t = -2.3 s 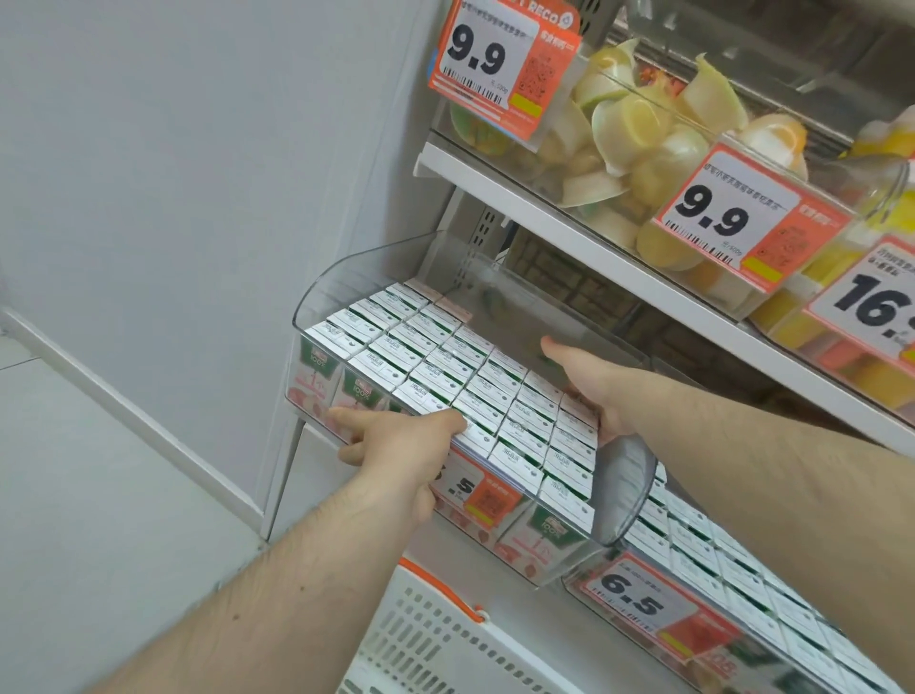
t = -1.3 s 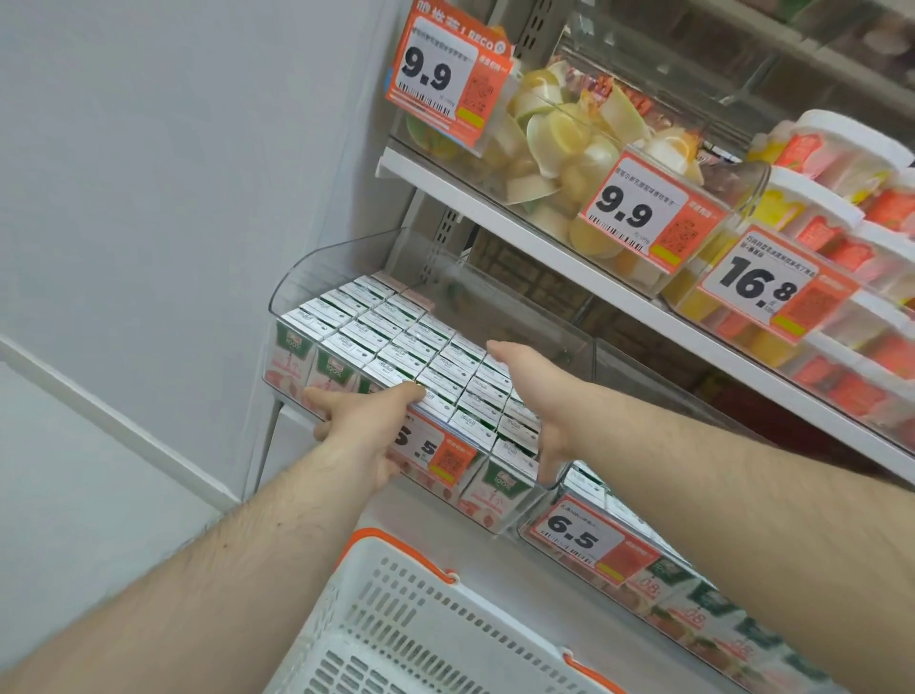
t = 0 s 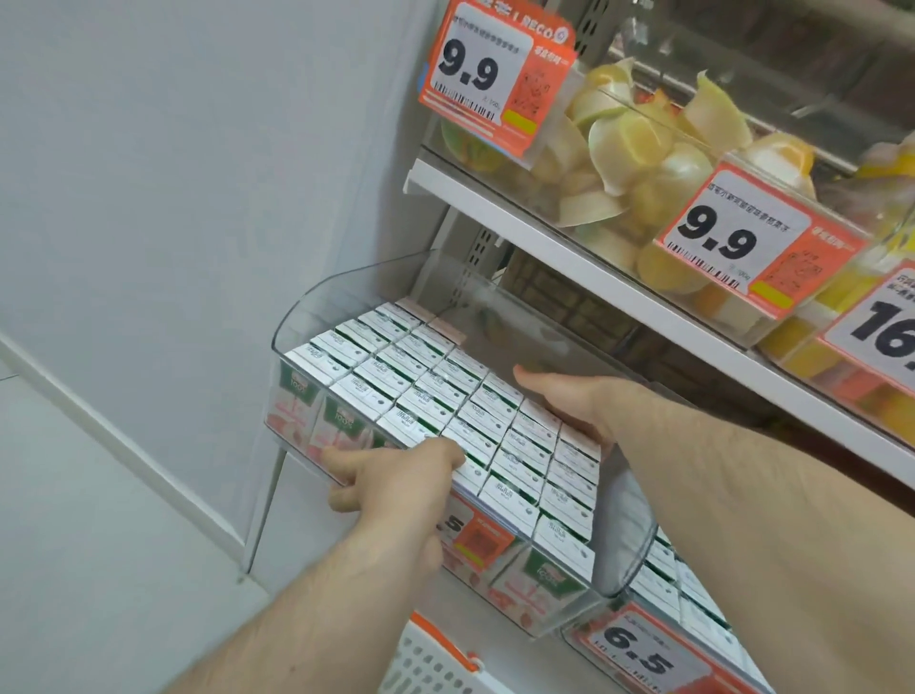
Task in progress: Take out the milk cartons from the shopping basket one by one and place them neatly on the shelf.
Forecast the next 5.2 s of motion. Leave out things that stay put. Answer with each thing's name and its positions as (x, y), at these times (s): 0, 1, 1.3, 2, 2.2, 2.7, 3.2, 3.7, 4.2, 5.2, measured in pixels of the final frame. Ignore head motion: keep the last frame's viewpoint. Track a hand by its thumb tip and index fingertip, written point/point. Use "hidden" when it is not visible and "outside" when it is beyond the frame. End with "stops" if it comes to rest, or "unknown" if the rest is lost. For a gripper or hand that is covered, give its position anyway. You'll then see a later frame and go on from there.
clear bin of pink-and-green milk cartons: (457, 436) (462, 430) (463, 436) (465, 432) (457, 433) (459, 429) (465, 432) (470, 430) (465, 431) (482, 410)
orange 6.5 price tag: (465, 529) (464, 533) (465, 529) (459, 523) (454, 518) (447, 515) (466, 538) (360, 453) (310, 415) (357, 372)
left hand: (452, 446)/(357, 435) (422, 436)/(354, 450) (411, 427)/(366, 432) (421, 412)/(383, 428) (420, 426)/(378, 441) (408, 414)/(361, 441) (388, 402)/(378, 418) (336, 380)/(374, 401) (332, 373)/(375, 391) (379, 375)/(405, 389)
right hand: (506, 363)/(531, 418) (434, 302)/(444, 339) (419, 271)/(444, 312) (508, 328)/(541, 399) (525, 374)/(540, 446) (473, 433)/(508, 441) (465, 531)/(512, 515) (370, 425)/(393, 439) (369, 441)/(413, 420) (439, 396)/(485, 412)

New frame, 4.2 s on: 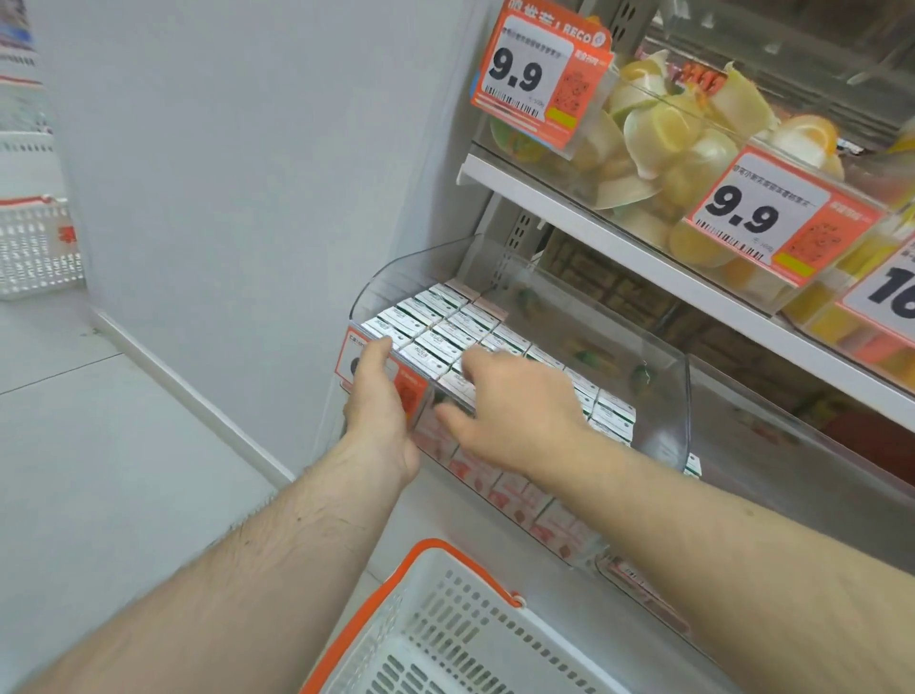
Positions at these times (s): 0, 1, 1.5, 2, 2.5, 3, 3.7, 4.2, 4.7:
clear bin of pink-and-green milk cartons: (512, 389) (526, 373) (522, 383) (528, 375) (531, 375) (539, 381) stops
orange 6.5 price tag: (380, 376) (420, 340) (411, 353) (409, 359) (420, 365) stops
left hand: (401, 339)/(434, 356) (440, 341)/(460, 353) (456, 361)/(457, 364) (459, 357)/(458, 363) (503, 376)/(466, 374) (683, 505)/(686, 476) (686, 507)/(670, 467) (697, 569)/(697, 545) (722, 586)/(708, 551)
right hand: (433, 394)/(468, 378) (489, 359)/(529, 374) (480, 378)/(521, 394) (478, 389)/(515, 402) (567, 455)/(560, 421) (705, 431)/(698, 442) (683, 409)/(661, 459) (710, 445)/(694, 492) (790, 491)/(768, 545)

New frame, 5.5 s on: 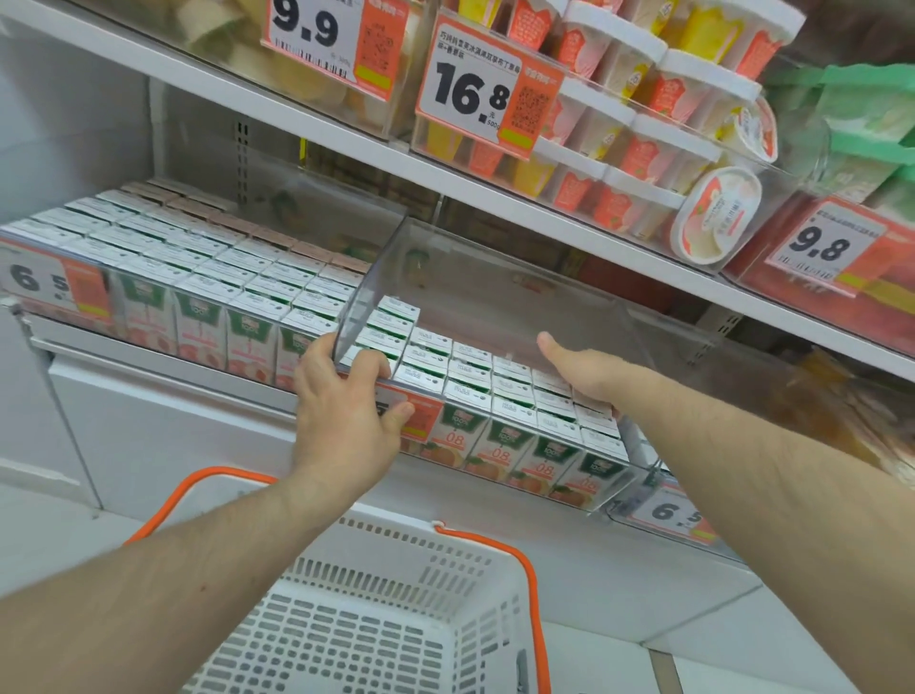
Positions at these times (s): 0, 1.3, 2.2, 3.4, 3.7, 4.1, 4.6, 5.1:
clear bin of orange-and-green milk cartons: (493, 379) (493, 379) (493, 379) (504, 367) (504, 365) (499, 368) (497, 365) (485, 361)
left hand: (406, 403)/(382, 376) (446, 436)/(429, 362) (449, 439)/(435, 392) (332, 374)/(334, 331) (313, 368)/(320, 307) (341, 394)/(358, 345) (416, 402)/(424, 347) (678, 390)/(652, 370)
right hand: (538, 330)/(561, 360) (512, 331)/(531, 359) (464, 312)/(474, 348) (523, 385)/(524, 392) (517, 389)/(518, 395) (510, 400)/(512, 406) (561, 412)/(547, 392) (697, 342)/(676, 380)

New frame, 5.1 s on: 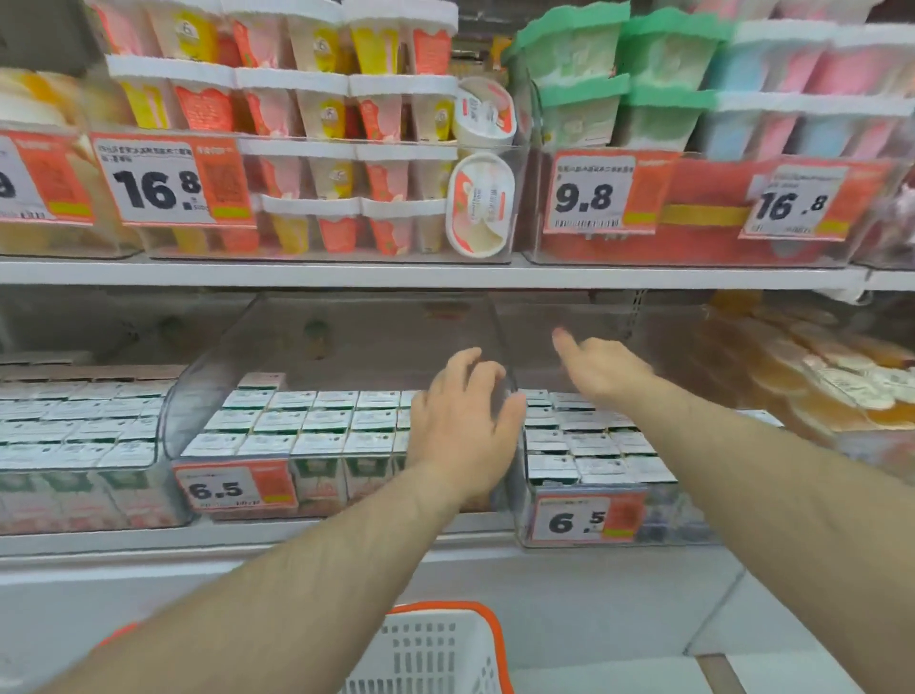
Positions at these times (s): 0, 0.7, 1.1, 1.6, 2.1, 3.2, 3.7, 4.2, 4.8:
left hand: (517, 392)/(505, 375) (533, 396)/(540, 387) (530, 395)/(537, 387) (677, 463)/(640, 394) (678, 480)/(626, 382) (680, 479)/(628, 388) (684, 484)/(629, 394) (578, 412)/(532, 354) (529, 420)/(509, 355)
right hand: (555, 327)/(566, 368) (504, 355)/(524, 400) unknown

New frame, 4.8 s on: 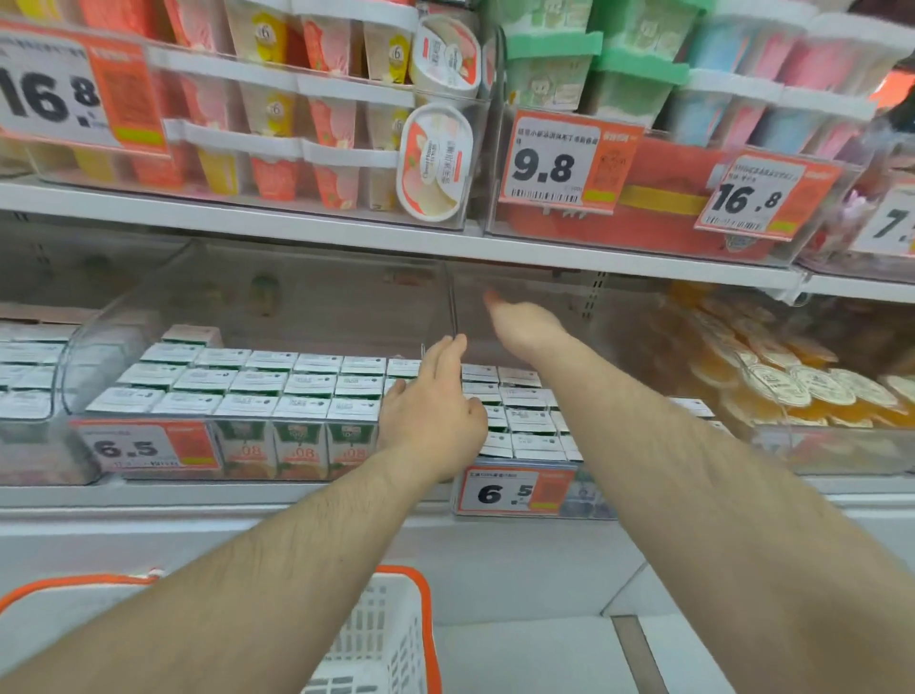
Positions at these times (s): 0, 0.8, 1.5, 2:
clear bin of blue-and-green milk cartons: (579, 415) (583, 421) (578, 392) (581, 394)
right hand: (484, 287)/(492, 320) (598, 466)/(614, 463) (584, 418)/(598, 415) (588, 429)/(602, 427)

